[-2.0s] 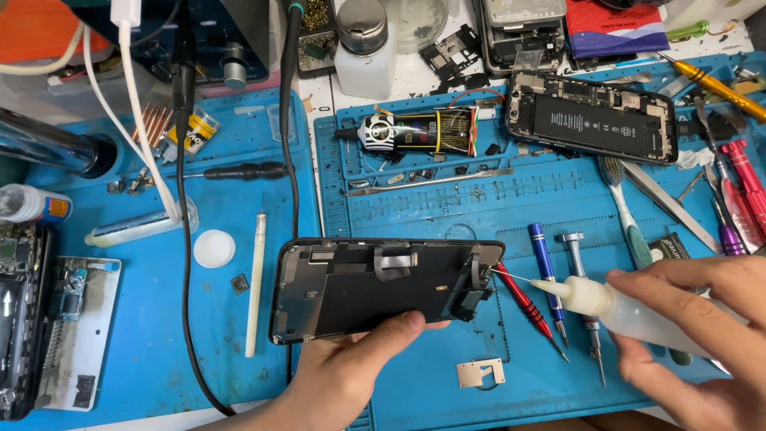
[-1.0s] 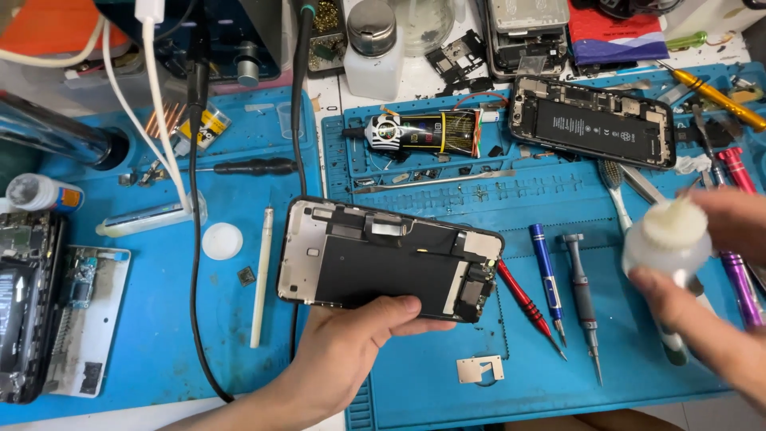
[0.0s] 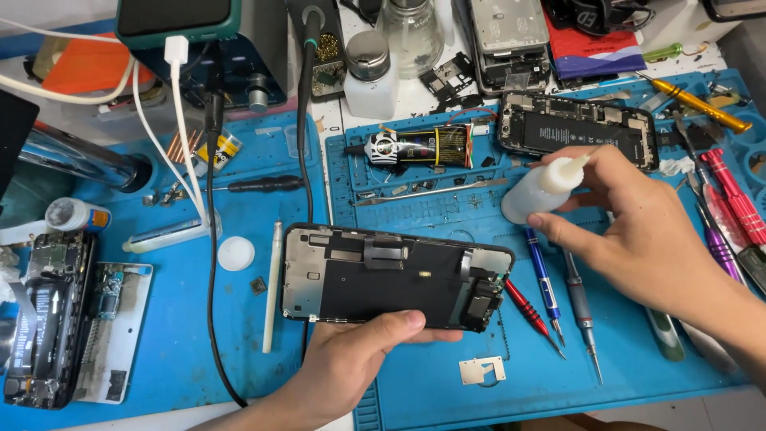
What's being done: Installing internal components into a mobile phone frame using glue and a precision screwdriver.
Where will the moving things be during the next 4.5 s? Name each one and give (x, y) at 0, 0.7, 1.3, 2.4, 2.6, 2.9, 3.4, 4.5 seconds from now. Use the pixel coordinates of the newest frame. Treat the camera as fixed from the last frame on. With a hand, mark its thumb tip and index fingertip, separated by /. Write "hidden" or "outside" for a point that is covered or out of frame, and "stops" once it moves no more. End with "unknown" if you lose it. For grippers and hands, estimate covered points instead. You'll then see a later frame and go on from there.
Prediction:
phone display assembly: (396, 279) (397, 275) (406, 284) (416, 285) (419, 285) (419, 282) (388, 260) (374, 261)
red precision screwdriver: (527, 309) (527, 309) (527, 309) (527, 309) (527, 309) (527, 309) (527, 309) (507, 300)
left hand: (409, 316)/(367, 368) (411, 310)/(416, 334) (406, 311)/(399, 235) (408, 304)/(451, 287) (405, 301)/(449, 282) (404, 297)/(450, 275) (399, 300)/(408, 318) (404, 305)/(356, 351)
right hand: (537, 227)/(549, 169) (547, 309)/(544, 297) (545, 327)/(514, 304) (546, 366)/(503, 330) (537, 359)/(503, 321) (538, 353)/(502, 315) (593, 291)/(591, 269) (525, 340)/(520, 311)

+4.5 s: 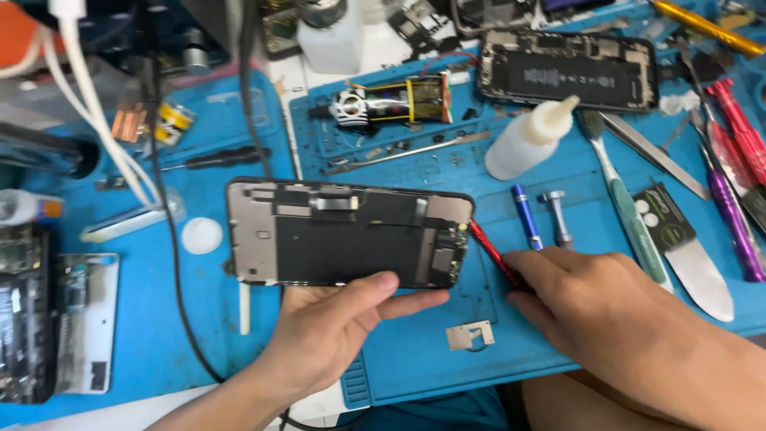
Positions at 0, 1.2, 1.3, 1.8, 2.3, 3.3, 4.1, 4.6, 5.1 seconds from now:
phone display assembly: (349, 233) (342, 239) (346, 236) (348, 241) (351, 252) (358, 246) (351, 249) (354, 247) (364, 246)
red precision screwdriver: (499, 262) (606, 320) (596, 311) (590, 314) (579, 337) (627, 338) (591, 374) (620, 363) (634, 348)
left hand: (385, 279)/(335, 331) (381, 272)/(335, 336) (382, 273)/(339, 335) (394, 280)/(404, 224) (410, 300)/(410, 269) (402, 285)/(401, 270) (400, 275)/(416, 232) (394, 274)/(410, 279) (394, 270)/(402, 293)
right hand: (518, 302)/(512, 273) (469, 293)/(547, 307) (464, 293)/(541, 303) (451, 308)/(532, 306) (430, 316)/(523, 316) (528, 292)/(607, 295) (508, 291)/(581, 312) (515, 299)/(591, 306) (525, 304)/(597, 297)

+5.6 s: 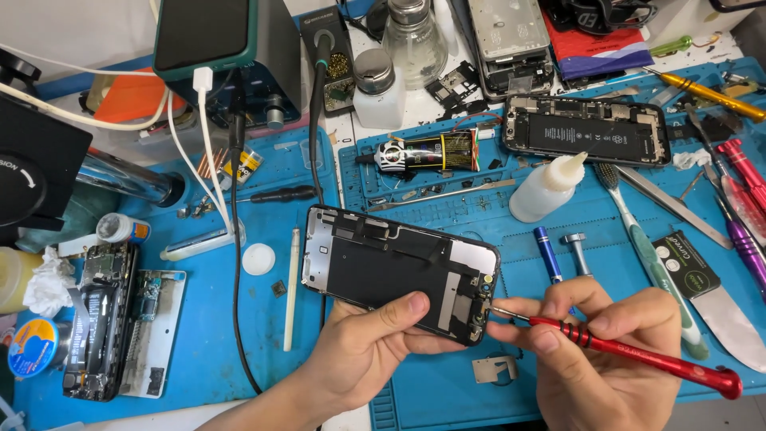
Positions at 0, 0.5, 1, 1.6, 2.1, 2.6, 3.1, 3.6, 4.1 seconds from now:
red precision screwdriver: (622, 350) (623, 361) (623, 367) (630, 377) (627, 378) (625, 377) (624, 376) (623, 372) (624, 359)
right hand: (541, 333)/(600, 327) (537, 331)/(601, 330) (541, 337)/(605, 334) (550, 341)/(607, 345) (545, 339)/(605, 348) (544, 339)/(606, 351) (543, 336)/(605, 349) (541, 334)/(603, 345) (551, 336)/(605, 335)

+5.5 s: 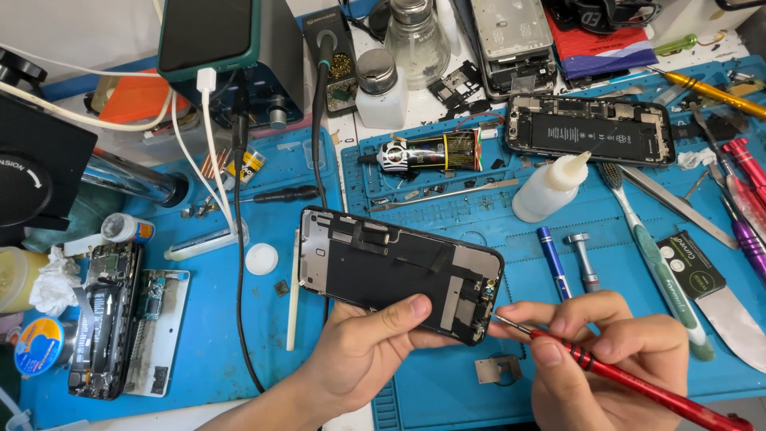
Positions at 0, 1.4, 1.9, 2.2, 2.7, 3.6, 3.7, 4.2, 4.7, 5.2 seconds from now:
phone display assembly: (401, 275) (401, 274) (401, 274) (401, 274) (400, 273) (398, 269) (397, 269) (399, 269) (395, 266) (385, 268)
red precision screwdriver: (622, 377) (603, 384) (607, 381) (608, 381) (605, 376) (598, 374) (598, 374) (599, 369) (596, 369) (574, 363)
left hand: (425, 301)/(449, 297) (425, 300)/(449, 300) (425, 301)/(451, 298) (424, 300)/(451, 286) (424, 300)/(436, 309) (425, 296)/(442, 287) (424, 296)/(443, 287) (422, 294)/(447, 268) (424, 290)/(442, 281) (422, 297)/(432, 255)
right hand: (543, 336)/(601, 349) (541, 343)/(595, 361) (541, 339)/(596, 358) (542, 337)/(599, 357) (538, 337)/(594, 351) (534, 332)/(588, 351) (535, 333)/(587, 350) (537, 337)/(590, 345) (539, 332)/(589, 344) (513, 320)/(558, 338)

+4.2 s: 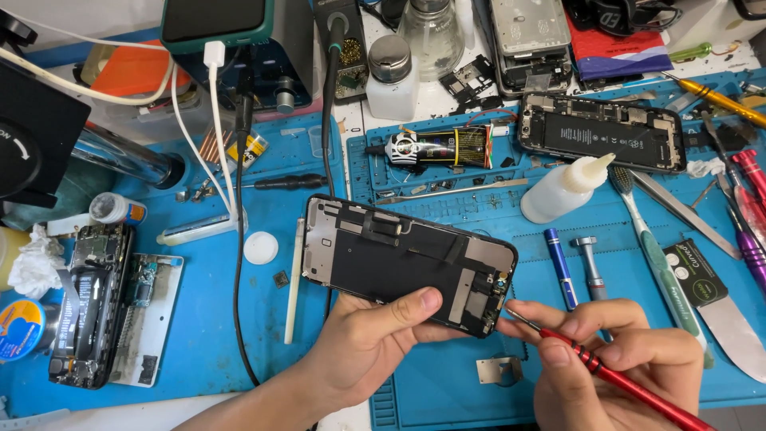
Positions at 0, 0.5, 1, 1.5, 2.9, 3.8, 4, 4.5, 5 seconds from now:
phone display assembly: (409, 266) (406, 263) (395, 264) (400, 265) (385, 266) (390, 264) stops
red precision screwdriver: (616, 377) (613, 377) (591, 370) (621, 359) (533, 381) (557, 379) (557, 380) (558, 380) (545, 381)
left hand: (433, 293)/(459, 267) (435, 289)/(454, 280) (435, 296)/(444, 254) (433, 298)/(441, 245) (430, 294)/(443, 253) (427, 295)/(430, 296) (427, 293)/(446, 262) (427, 292)/(443, 249) (428, 292)/(437, 273)
right hand: (550, 342)/(608, 352) (554, 337)/(607, 351) (527, 323)/(575, 344) (551, 322)/(606, 323) (487, 339)/(532, 370) (506, 345)/(568, 381) (506, 344)/(567, 379) (511, 344)/(570, 385) (501, 341)/(557, 378)

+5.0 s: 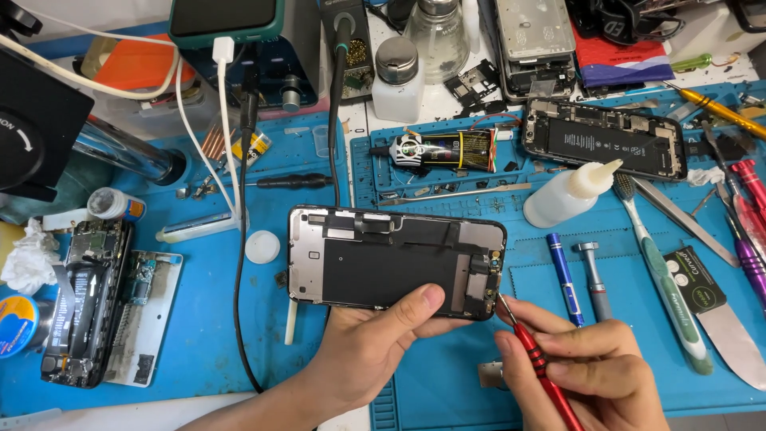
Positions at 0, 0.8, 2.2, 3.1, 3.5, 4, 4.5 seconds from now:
phone display assembly: (396, 262) (401, 266) (409, 270) (421, 287) (418, 292) (420, 295) (400, 268)
red precision screwdriver: (549, 384) (562, 389) (558, 391) (592, 371) (593, 372) (595, 372) (646, 393)
left hand: (432, 294)/(442, 275) (435, 295)/(454, 262) (435, 296)/(469, 287) (456, 326)/(479, 313) (459, 327)/(476, 291) (457, 341)/(441, 370) (439, 301)/(452, 256)
right hand: (505, 344)/(562, 382) (519, 351)/(581, 391) (533, 347)/(561, 396) (522, 339)/(557, 334) (519, 336)/(557, 338) (516, 340)/(557, 339) (589, 346)/(609, 324)

